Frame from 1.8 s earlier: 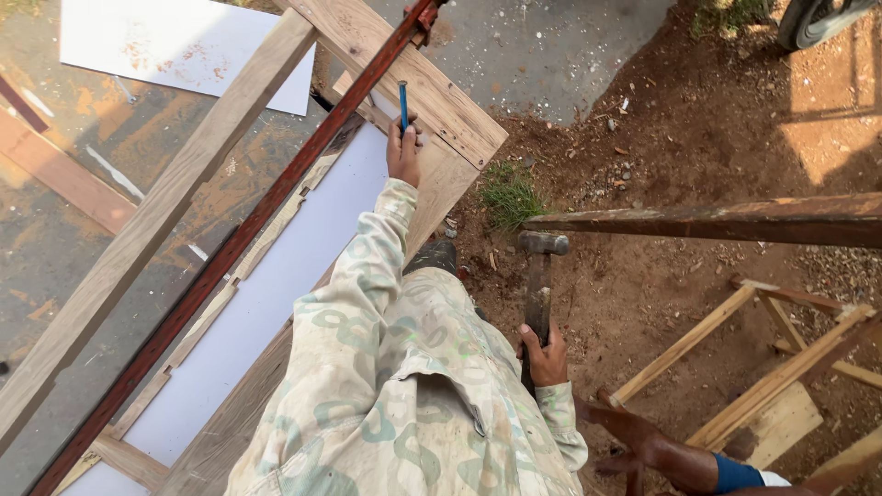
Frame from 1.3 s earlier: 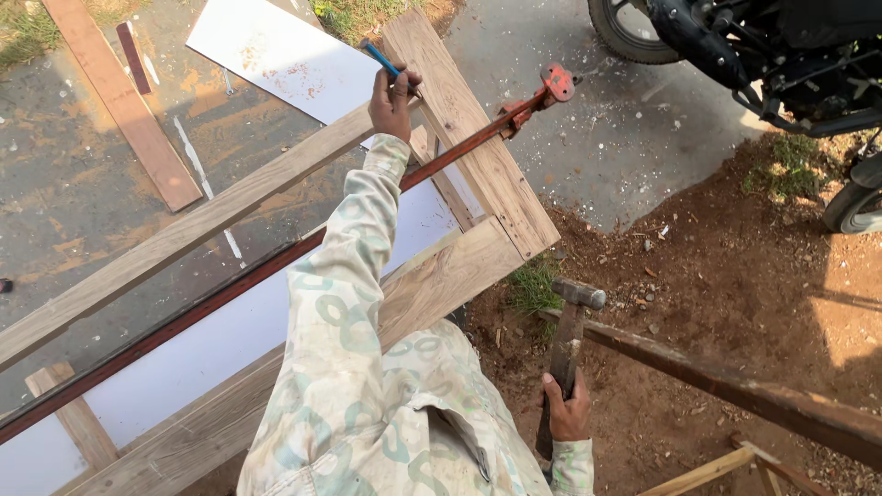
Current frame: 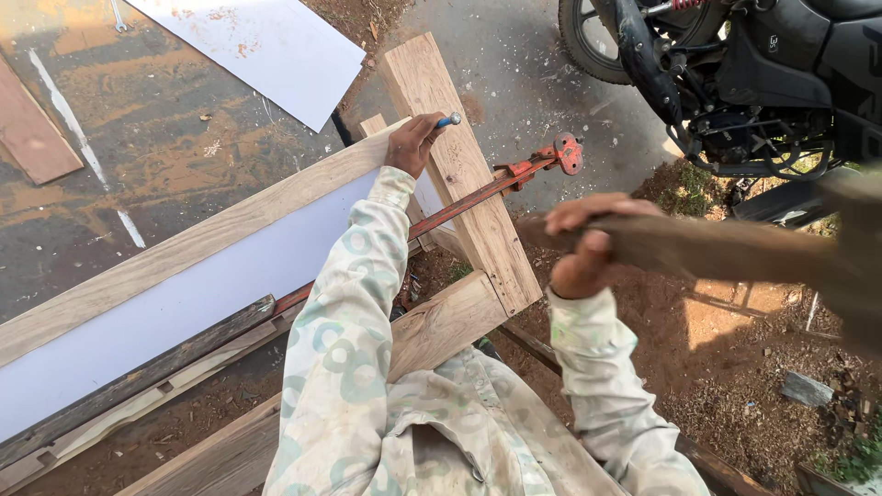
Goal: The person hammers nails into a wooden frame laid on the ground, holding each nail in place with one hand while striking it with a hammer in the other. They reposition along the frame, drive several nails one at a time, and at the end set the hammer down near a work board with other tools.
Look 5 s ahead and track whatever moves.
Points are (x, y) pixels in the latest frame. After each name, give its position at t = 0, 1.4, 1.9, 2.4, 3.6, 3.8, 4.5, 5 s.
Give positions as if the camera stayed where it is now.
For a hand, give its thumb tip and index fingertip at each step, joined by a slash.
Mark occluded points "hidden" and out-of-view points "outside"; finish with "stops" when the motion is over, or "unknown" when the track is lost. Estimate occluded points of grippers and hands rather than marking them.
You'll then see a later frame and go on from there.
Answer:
hammer with wooden handle: (737, 252) (498, 190) (588, 271) (817, 364) (815, 306) (489, 177) (828, 325) (530, 251)
blue metal nail punch: (444, 123) (439, 124) (409, 97) (433, 112) (437, 114) (437, 120) (437, 113) (420, 101)
left hand: (443, 127)/(443, 113) (441, 125)/(441, 112) (420, 104)/(420, 99) (434, 114)/(432, 101) (436, 118)/(434, 106) (437, 117)/(436, 104) (438, 114)/(435, 100) (429, 101)/(428, 91)
right hand: (585, 241)/(604, 210) (498, 243)/(509, 235) (551, 299)/(554, 281) (774, 378)/(769, 310) (785, 335)/(765, 276) (499, 214)/(508, 208) (819, 357)/(800, 290) (532, 294)/(535, 294)

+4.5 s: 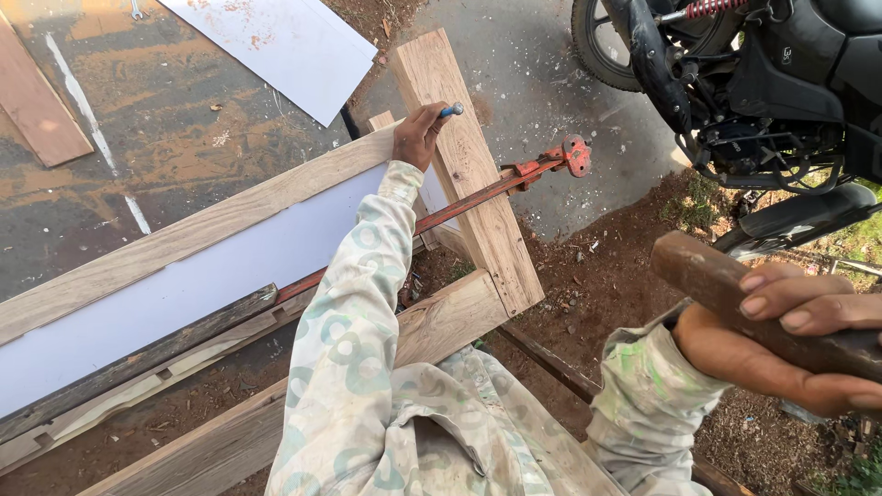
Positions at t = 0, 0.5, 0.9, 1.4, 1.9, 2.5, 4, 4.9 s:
hammer with wooden handle: (834, 342) (533, 255) (531, 312) (534, 328) (464, 316) (210, 410) outside outside
blue metal nail punch: (446, 113) (429, 100) (439, 82) (351, 189) outside outside outside outside
left hand: (447, 114)/(445, 100) (439, 100)/(438, 90) (437, 93)/(432, 78) (363, 193)/(353, 192) outside outside outside outside
right hand: (823, 373)/(806, 306) (533, 298)/(537, 298) (531, 351)/(528, 353) (539, 370)/(539, 362) (470, 343)/(475, 337) (247, 424)/(252, 398) outside outside

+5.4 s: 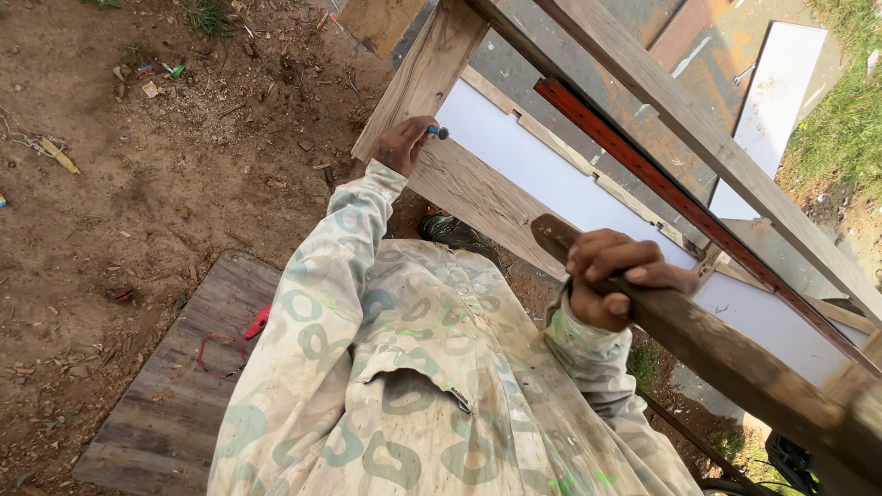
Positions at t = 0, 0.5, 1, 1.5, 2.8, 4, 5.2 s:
hammer with wooden handle: (737, 365) (533, 211) (566, 238) (666, 323) (476, 190) (491, 193) (763, 429)
blue metal nail punch: (434, 131) (405, 111) (420, 119) (434, 124) hidden (438, 129) (437, 123)
left hand: (433, 127)/(439, 115) (418, 112)/(421, 105) (427, 118)/(434, 107) (434, 123)/(442, 107) (434, 120)/(441, 105) (441, 125)/(448, 110) (440, 119)/(448, 102)
right hand: (598, 281)/(618, 259) (514, 249)/(519, 245) (534, 261)/(539, 250) (564, 264)/(575, 257) (481, 229)/(490, 229) (505, 230)/(521, 214) (694, 390)/(713, 349)

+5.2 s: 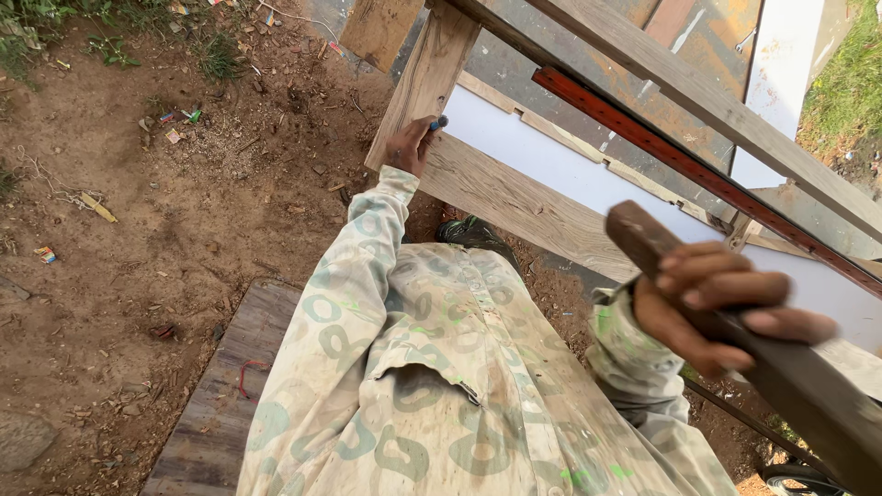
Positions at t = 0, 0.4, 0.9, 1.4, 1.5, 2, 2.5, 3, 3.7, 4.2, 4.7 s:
hammer with wooden handle: (792, 379) (527, 200) (564, 256) (581, 249) (657, 284) (492, 204) (539, 222) (734, 356) (513, 236) (505, 221) (562, 234)
blue metal nail punch: (434, 125) (424, 123) (395, 129) (405, 132) (414, 137) (425, 143) (396, 134) (415, 144) (386, 143) (399, 143) (414, 156)
left hand: (437, 121)/(442, 103) (431, 120)/(432, 107) (411, 131)/(411, 131) (405, 117)/(419, 117) (416, 127)/(421, 117) (427, 132)/(427, 118) (409, 130)/(411, 126) (422, 138)/(422, 123) (403, 144)/(406, 141) (411, 143)/(413, 139) (420, 151)/(421, 138)
right hand: (715, 348)/(730, 305) (526, 243)/(525, 232) (539, 277)/(540, 264) (552, 263)/(557, 244) (595, 283)/(605, 260) (495, 238)/(508, 231) (529, 256)/(530, 249) (639, 315)/(648, 280) (510, 267)/(523, 256) (504, 253)/(511, 248) (543, 256)/(546, 241)

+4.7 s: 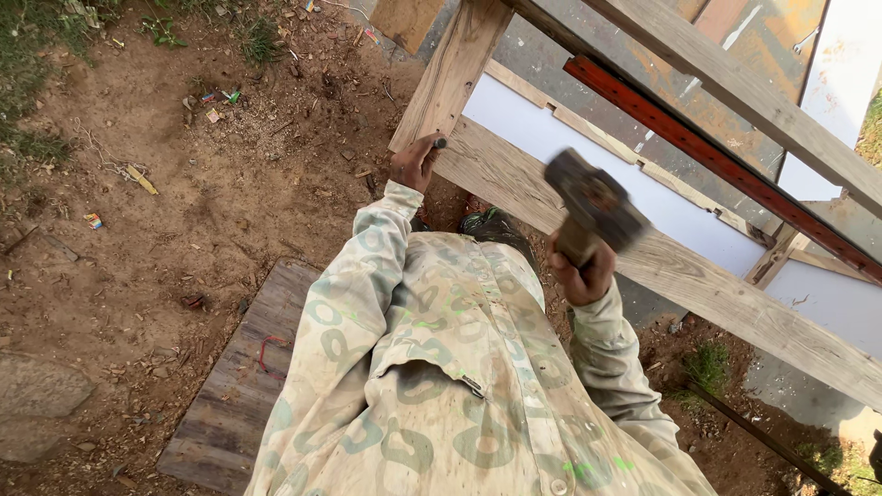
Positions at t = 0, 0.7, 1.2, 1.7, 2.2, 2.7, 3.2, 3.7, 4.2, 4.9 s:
hammer with wooden handle: (582, 234) (544, 210) (546, 224) (514, 200) (543, 229) (687, 335) (524, 217) (527, 228) (564, 225) (623, 143)
blue metal nail punch: (437, 145) (422, 131) (430, 137) (447, 147) (423, 136) (441, 144) (425, 133) outside outside outside
left hand: (443, 139)/(445, 126) (436, 132)/(438, 125) (441, 137)/(443, 127) (449, 140)/(452, 127) (437, 133)/(438, 127) (445, 141)/(449, 125) (435, 128)/(440, 119) outside outside outside
right hand: (559, 255)/(564, 240) (537, 246)/(543, 243) (537, 258)/(539, 249) (515, 245)/(527, 241) (534, 268)/(536, 268) (596, 289)/(599, 262) (524, 258)/(533, 257) (535, 262)/(545, 246) (565, 258)/(572, 248) (609, 180)/(611, 178)

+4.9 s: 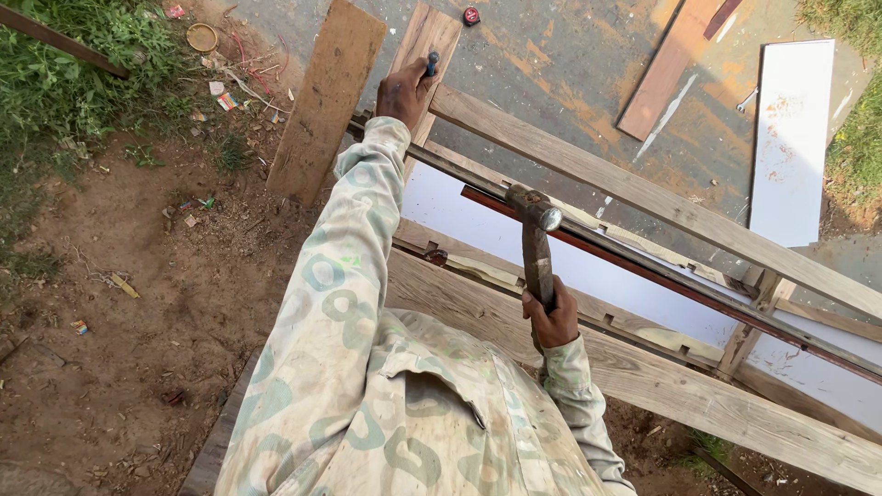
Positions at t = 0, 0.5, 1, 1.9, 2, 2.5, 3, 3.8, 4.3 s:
hammer with wooden handle: (536, 256) (834, 271) (533, 158) (858, 238) (860, 237) (527, 173) (788, 216) (569, 158) outside
right hand: (526, 293)/(530, 288) (715, 248)/(726, 198) (527, 201)/(526, 204) (715, 240)/(718, 192) (711, 222)/(718, 173) (524, 218)/(525, 216) (661, 261)/(657, 227) (559, 212)/(556, 206) (797, 299)/(794, 240)

